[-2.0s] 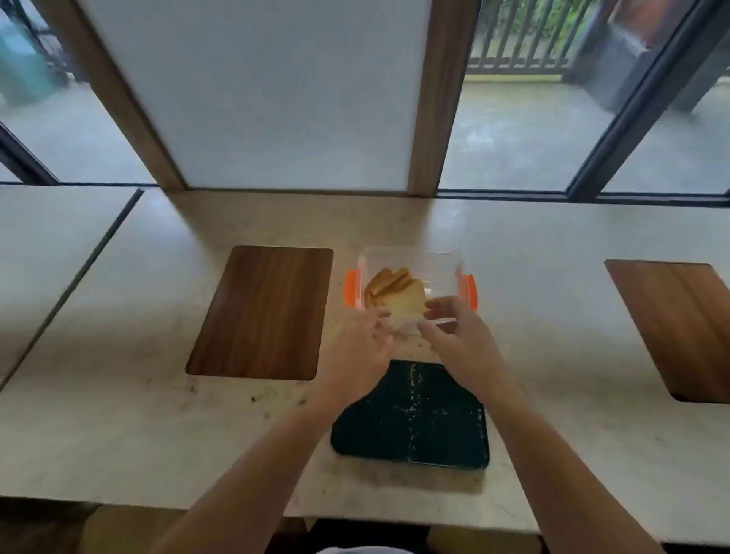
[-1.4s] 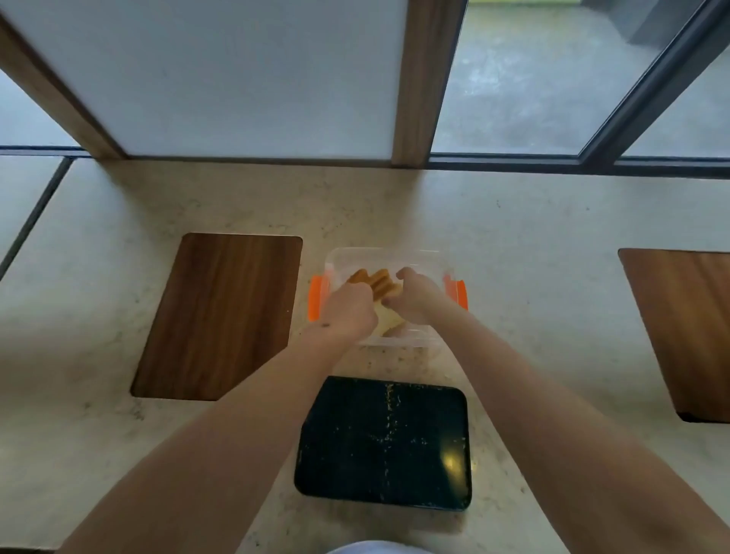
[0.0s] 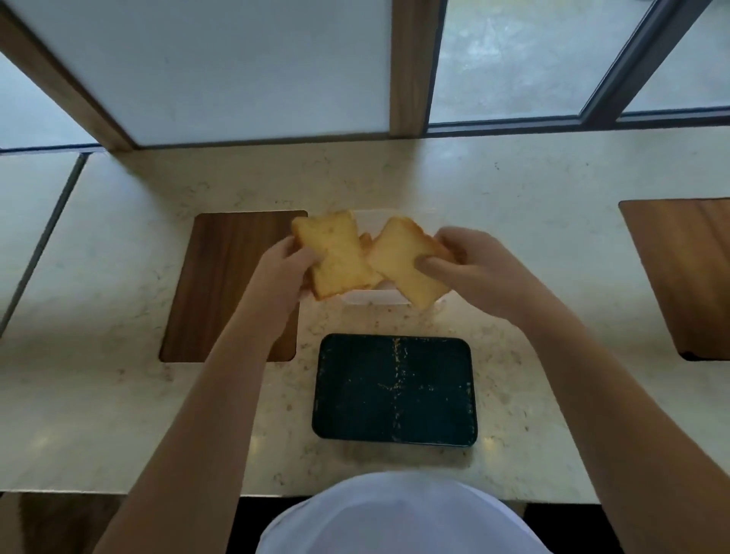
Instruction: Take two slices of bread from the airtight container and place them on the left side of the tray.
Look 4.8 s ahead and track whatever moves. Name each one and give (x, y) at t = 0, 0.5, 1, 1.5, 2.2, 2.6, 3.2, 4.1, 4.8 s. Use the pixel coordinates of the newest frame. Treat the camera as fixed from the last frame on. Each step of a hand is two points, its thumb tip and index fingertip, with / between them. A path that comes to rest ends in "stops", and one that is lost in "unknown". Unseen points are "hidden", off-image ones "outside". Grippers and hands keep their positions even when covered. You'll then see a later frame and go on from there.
pale square bread slice: (408, 262) (392, 387) (352, 362) stops
pale square bread slice: (336, 254) (311, 417) (302, 442) (300, 430) (337, 386) (368, 407) (353, 411) (348, 409) (351, 420)
left hand: (322, 252)/(325, 243) (292, 419)/(292, 406) (283, 444)/(285, 436) (279, 432)/(283, 424) (327, 393)/(305, 364) (332, 407)/(334, 403) (327, 407)/(320, 398) (325, 415)/(314, 398) (334, 415)/(331, 404)
right hand: (418, 260)/(429, 270) (395, 393)/(402, 376) (365, 363)/(373, 360) (370, 366)/(377, 351) (364, 411)/(358, 411) (395, 412)/(386, 417) (369, 416)/(377, 406) (393, 402)/(395, 395) (476, 412)/(469, 398)

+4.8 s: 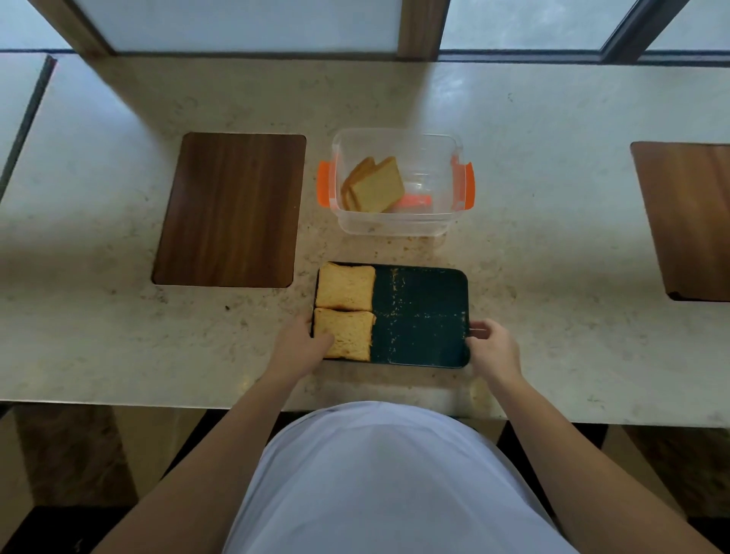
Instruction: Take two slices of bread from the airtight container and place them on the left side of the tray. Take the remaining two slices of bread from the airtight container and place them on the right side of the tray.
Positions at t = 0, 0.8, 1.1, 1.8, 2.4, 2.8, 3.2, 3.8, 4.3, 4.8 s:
bread heel slice with a browned side: (378, 186) (378, 186) (390, 186) (386, 203) (391, 208) (398, 184) (432, 124) (451, 318) (436, 305) (438, 292)
pale square bread slice: (356, 178) (356, 178) hidden hidden hidden hidden (400, 138) (355, 308) (344, 333) (352, 333)
left hand: (333, 334)/(330, 323) (365, 198)/(362, 188) (358, 165)/(368, 178) (359, 166)/(368, 179) (379, 183)/(376, 176) (388, 159)/(382, 157) (415, 147)/(398, 148) (346, 309)/(328, 287) (335, 335)/(325, 318) (343, 333)/(333, 316)
right hand: (470, 339)/(463, 326) (410, 192)/(408, 184) (394, 173)/(396, 187) (376, 171)/(393, 191) (396, 195)/(397, 205) (403, 161)/(400, 180) (424, 135)/(427, 139) (467, 319)/(462, 320) (447, 312)/(447, 317) (451, 305)/(447, 308)

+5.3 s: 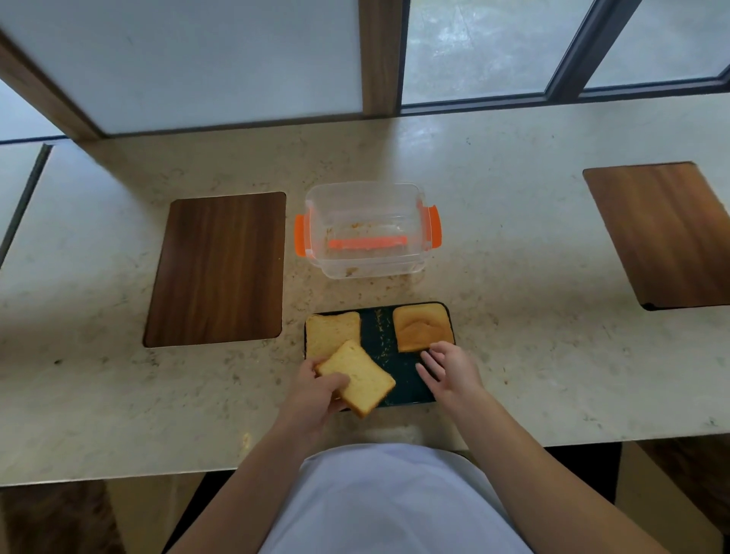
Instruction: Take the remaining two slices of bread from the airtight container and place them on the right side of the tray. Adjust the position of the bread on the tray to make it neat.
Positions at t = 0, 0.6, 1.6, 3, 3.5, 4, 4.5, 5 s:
pale square bread slice: (332, 332) (332, 332) (332, 332) (339, 334) (350, 333) stops
pale square bread slice: (357, 377) (417, 373) (429, 377) stops
left hand: (347, 378)/(333, 359) (396, 371)/(387, 358) (412, 377)/(397, 364) (322, 344)/(317, 335) (327, 341)/(323, 333) (314, 381)/(309, 374) (321, 377)/(318, 373) (320, 370)/(324, 367)
right hand: (431, 349)/(435, 343) (446, 372)/(444, 369) (441, 388)/(441, 375) (357, 338)/(366, 337) (368, 335)/(380, 326) (355, 379)/(368, 367) (357, 387)/(367, 384) (373, 382)/(383, 380)

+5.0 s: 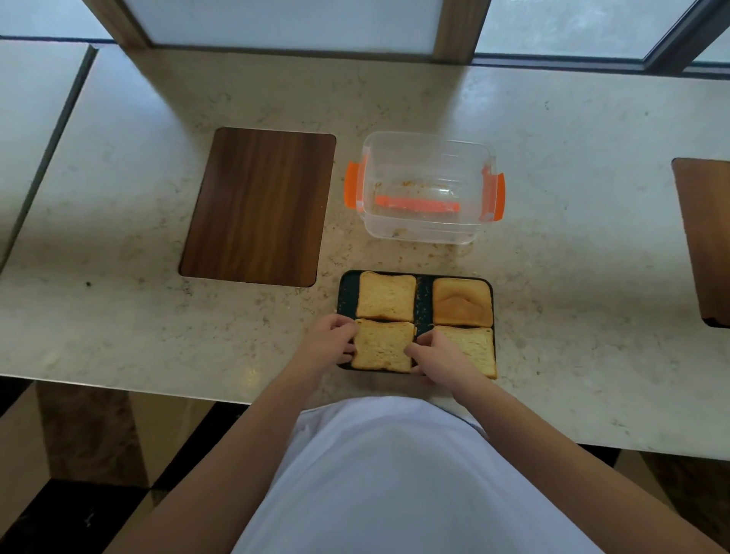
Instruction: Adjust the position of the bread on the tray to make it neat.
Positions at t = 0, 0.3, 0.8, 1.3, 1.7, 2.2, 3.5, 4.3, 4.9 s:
pale square bread slice: (469, 351) (469, 351) (469, 351) (469, 351) (469, 351) (469, 351) (469, 351) (463, 352) (450, 350)
left hand: (353, 326)/(356, 324) (349, 300)/(345, 289) (350, 313)/(363, 314) (345, 311)/(351, 312) (348, 312)/(352, 314) (375, 284)/(373, 263) (436, 310)/(420, 297) (451, 347)/(441, 342) (437, 346)/(430, 342)
right hand: (405, 348)/(413, 348) (410, 317)/(428, 301) (399, 316)/(410, 307) (391, 315)/(400, 306) (391, 317)/(401, 306) (430, 308)/(443, 295) (478, 321)/(486, 314) (486, 351)/(487, 350) (471, 344)/(473, 341)

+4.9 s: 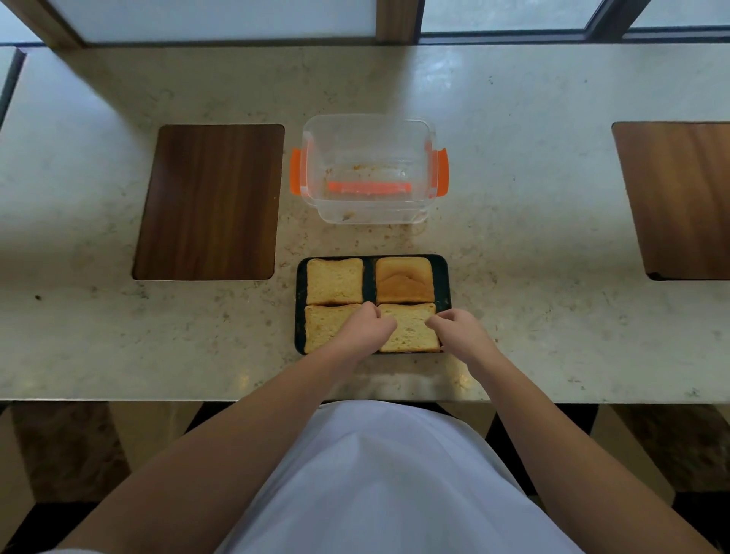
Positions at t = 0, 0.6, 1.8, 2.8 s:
bread heel slice with a browned side: (405, 280) (406, 280) (416, 280) (415, 297)
left hand: (394, 324)/(388, 320) (395, 301)/(379, 281) (382, 276)/(378, 268) (359, 328)/(355, 295)
right hand: (428, 318)/(432, 316) (421, 303)/(435, 287) (443, 288)/(445, 286) (402, 325)/(411, 291)

